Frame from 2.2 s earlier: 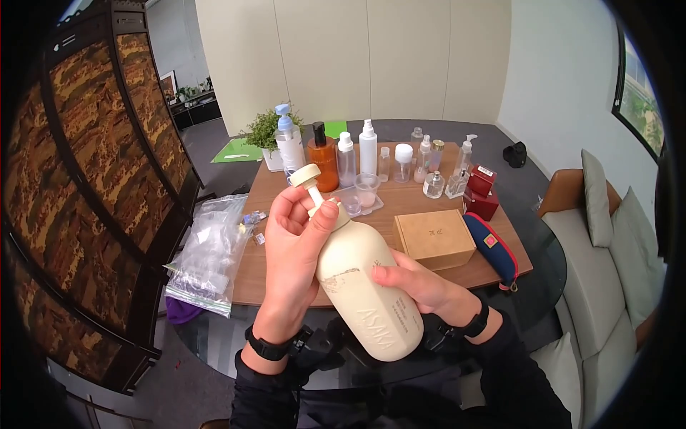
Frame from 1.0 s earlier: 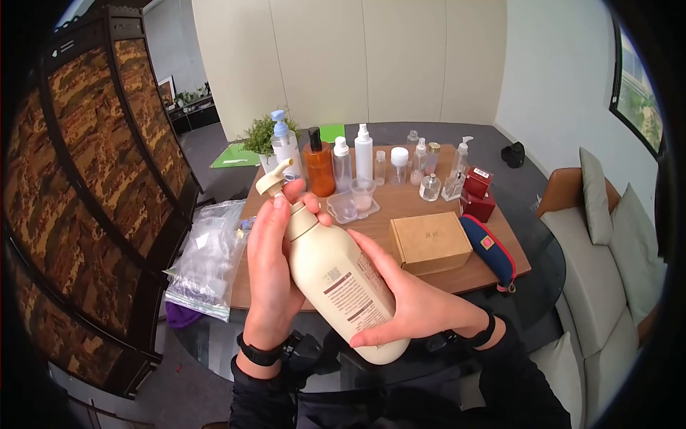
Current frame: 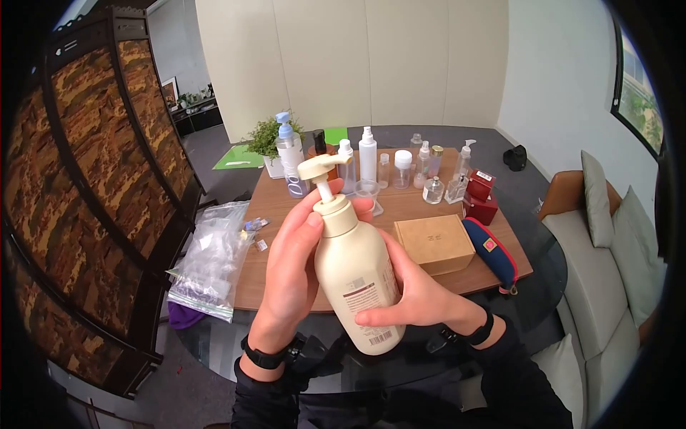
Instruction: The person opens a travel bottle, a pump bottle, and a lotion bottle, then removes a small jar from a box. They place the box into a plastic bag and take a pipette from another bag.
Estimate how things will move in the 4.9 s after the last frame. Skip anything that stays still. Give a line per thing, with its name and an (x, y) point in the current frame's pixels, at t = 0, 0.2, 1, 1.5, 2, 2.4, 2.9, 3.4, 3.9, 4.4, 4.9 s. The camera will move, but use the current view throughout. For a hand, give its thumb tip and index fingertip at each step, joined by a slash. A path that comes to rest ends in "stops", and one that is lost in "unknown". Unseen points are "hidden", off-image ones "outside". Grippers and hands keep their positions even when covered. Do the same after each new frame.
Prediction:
cream pump bottle: (356, 273) (351, 278) (404, 237) (403, 239) (397, 245) (374, 261) (345, 261) (352, 258) (349, 267) (357, 279) (359, 285)
left hand: (316, 213)/(337, 181) (327, 218)/(330, 189) (401, 291)/(361, 187) (394, 260)/(358, 189) (400, 279)/(368, 194) (378, 286)/(346, 209) (333, 273)/(327, 222) (338, 277)/(339, 236) (354, 288)/(343, 248) (367, 313)/(370, 253) (366, 321)/(384, 250)
right hand: (360, 322)/(357, 230) (357, 329)/(353, 231) (436, 214)/(381, 213) (428, 210)/(380, 213) (399, 267)/(378, 222) (382, 270)/(368, 230) (350, 276)/(355, 228) (367, 283)/(353, 228) (354, 284)/(349, 232) (364, 277)/(363, 259) (390, 269)/(375, 248)

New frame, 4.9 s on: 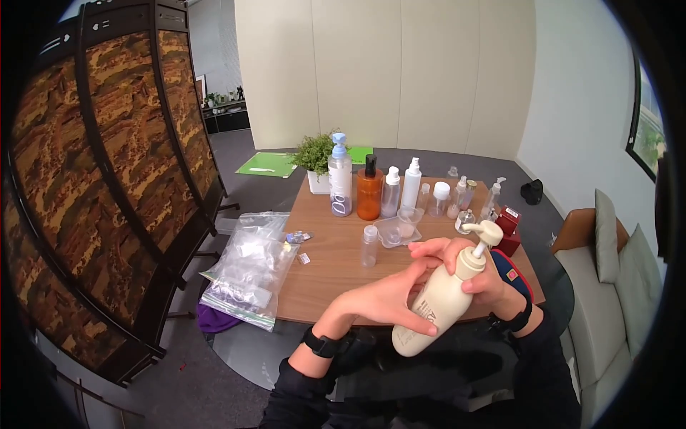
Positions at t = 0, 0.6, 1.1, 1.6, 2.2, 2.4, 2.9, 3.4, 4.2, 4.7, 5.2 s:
cream pump bottle: (439, 301) (396, 262) (319, 202) (316, 185) (322, 178) stops
red SK-II eye cream box: (507, 221) (507, 221) (507, 221) (507, 221) (507, 221) (507, 221) (507, 221) (507, 221) (491, 238) (463, 238) (466, 240)
left hand: (433, 332)/(446, 274) (390, 296)/(386, 238) (324, 211)/(303, 188) (319, 192)/(307, 177) (322, 185)/(313, 170) (324, 184)/(313, 171) (315, 191)/(291, 177) (347, 356)/(350, 327) (426, 346)/(429, 299) (474, 264)/(453, 211) (463, 270)/(455, 204)
right hand: (464, 289)/(452, 273) (507, 303)/(493, 280) (522, 319)/(511, 303) (517, 316)/(510, 299) (520, 316)/(511, 304) (521, 319)/(513, 308) (535, 314)/(527, 302) (525, 248)/(530, 221) (493, 261)/(509, 200) (468, 262)/(492, 196) (489, 252)/(470, 197)

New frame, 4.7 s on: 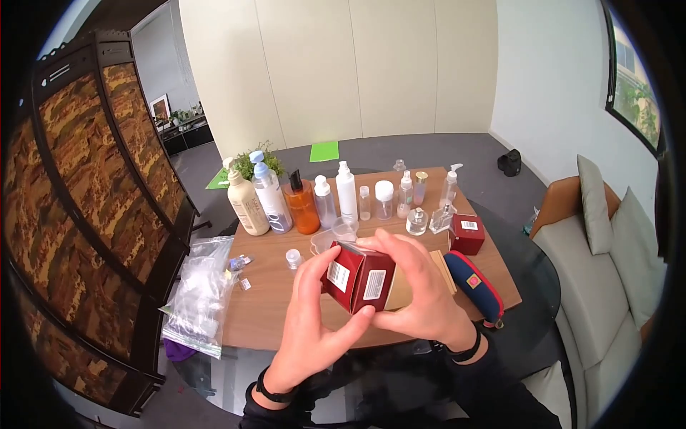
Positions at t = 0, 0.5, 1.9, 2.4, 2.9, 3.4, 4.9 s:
red SK-II eye cream box: (358, 278) (363, 279) (348, 292) (351, 289) (364, 294) (383, 283) (360, 295)
left hand: (372, 312)/(335, 249) (357, 317)/(331, 243) (329, 310)/(335, 255) (321, 316)/(328, 270) (352, 318)/(333, 306) (357, 343)/(338, 337) (353, 331)/(334, 272)
right hand: (363, 310)/(373, 233) (376, 308)/(363, 225) (359, 286)/(340, 249) (366, 281)/(345, 247) (375, 284)/(353, 252) (400, 256)/(364, 246) (375, 304)/(358, 258)

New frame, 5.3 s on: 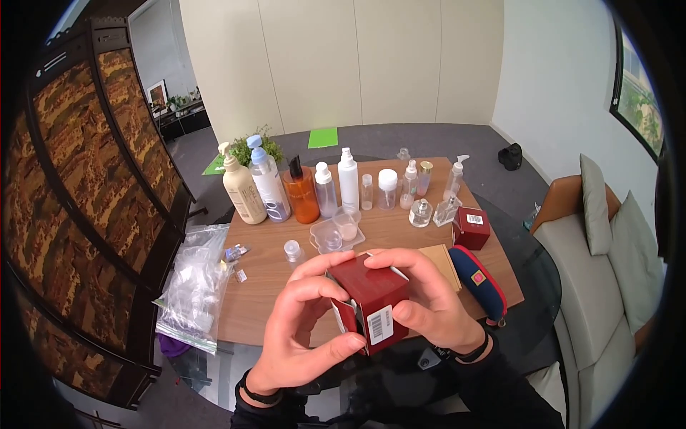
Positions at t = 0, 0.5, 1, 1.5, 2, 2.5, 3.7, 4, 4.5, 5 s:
red SK-II eye cream box: (370, 301) (375, 297) (366, 321) (367, 314) (371, 322) (388, 273) (368, 280) (368, 268) (367, 273) (369, 276)
left hand: (366, 346)/(343, 294) (365, 350)/(341, 291) (351, 348)/(348, 328) (367, 329)/(337, 300) (382, 361)/(363, 273) (377, 333)/(326, 251) (354, 313)/(330, 267) (343, 301)/(320, 284) (353, 306)/(321, 272) (349, 309)/(323, 268)
right hand: (389, 314)/(368, 261) (396, 301)/(373, 249) (384, 316)/(359, 268) (377, 309)/(355, 268) (381, 317)/(357, 275) (403, 292)/(403, 222) (372, 333)/(381, 237) (371, 331)/(391, 256) (393, 288)/(386, 267) (389, 297)/(387, 247)

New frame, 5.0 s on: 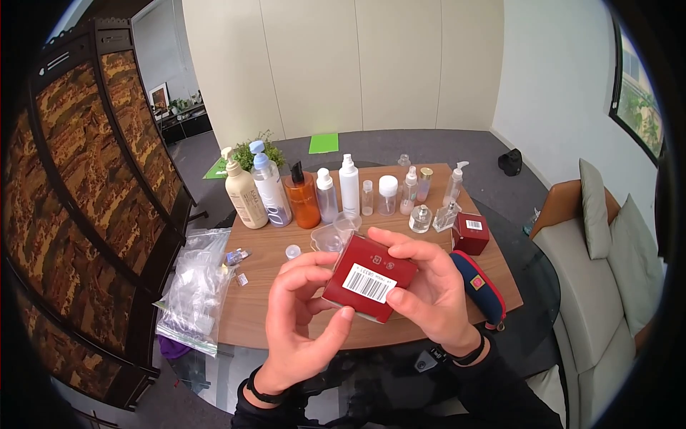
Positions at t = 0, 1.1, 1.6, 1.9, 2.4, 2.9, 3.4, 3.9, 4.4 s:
red SK-II eye cream box: (370, 279) (371, 283) (368, 275) (363, 274) (360, 276) (361, 280) (362, 281) (364, 285) (388, 301)
left hand: (351, 312)/(326, 271) (347, 316)/(332, 270) (375, 323)/(332, 246) (377, 320)/(329, 246) (375, 320)/(329, 250) (376, 321)/(332, 252) (377, 323)/(333, 254) (381, 328)/(335, 259) (358, 331)/(321, 256)
right hand: (390, 300)/(388, 250) (392, 301)/(389, 253) (389, 295)/(389, 242) (383, 294)/(382, 240) (380, 303)/(373, 239) (386, 306)/(374, 240) (385, 309)/(376, 243) (392, 291)/(378, 246) (407, 281)/(382, 258)

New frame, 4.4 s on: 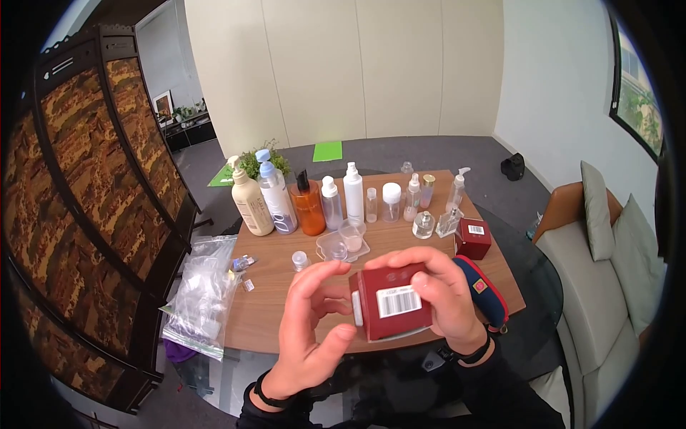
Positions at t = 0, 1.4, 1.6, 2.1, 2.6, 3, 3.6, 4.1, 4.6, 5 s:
red SK-II eye cream box: (391, 301) (391, 289) (360, 293) (363, 298) (363, 297) (363, 297) (362, 296) (389, 293) (369, 309) (373, 313)
left hand: (363, 330)/(327, 260) (378, 324)/(342, 258) (362, 323)/(321, 264) (360, 328)/(338, 280) (361, 327)/(350, 304) (361, 328)/(342, 294) (366, 329)/(328, 271) (386, 333)/(349, 260) (374, 349)/(340, 275) (370, 345)/(340, 283)
right hand: (409, 283)/(385, 261) (393, 311)/(388, 262) (380, 326)/(370, 255) (376, 327)/(365, 262) (376, 327)/(365, 263) (374, 328)/(365, 261) (380, 331)/(376, 247) (404, 325)/(405, 242) (392, 354)/(389, 255) (393, 349)/(380, 271)

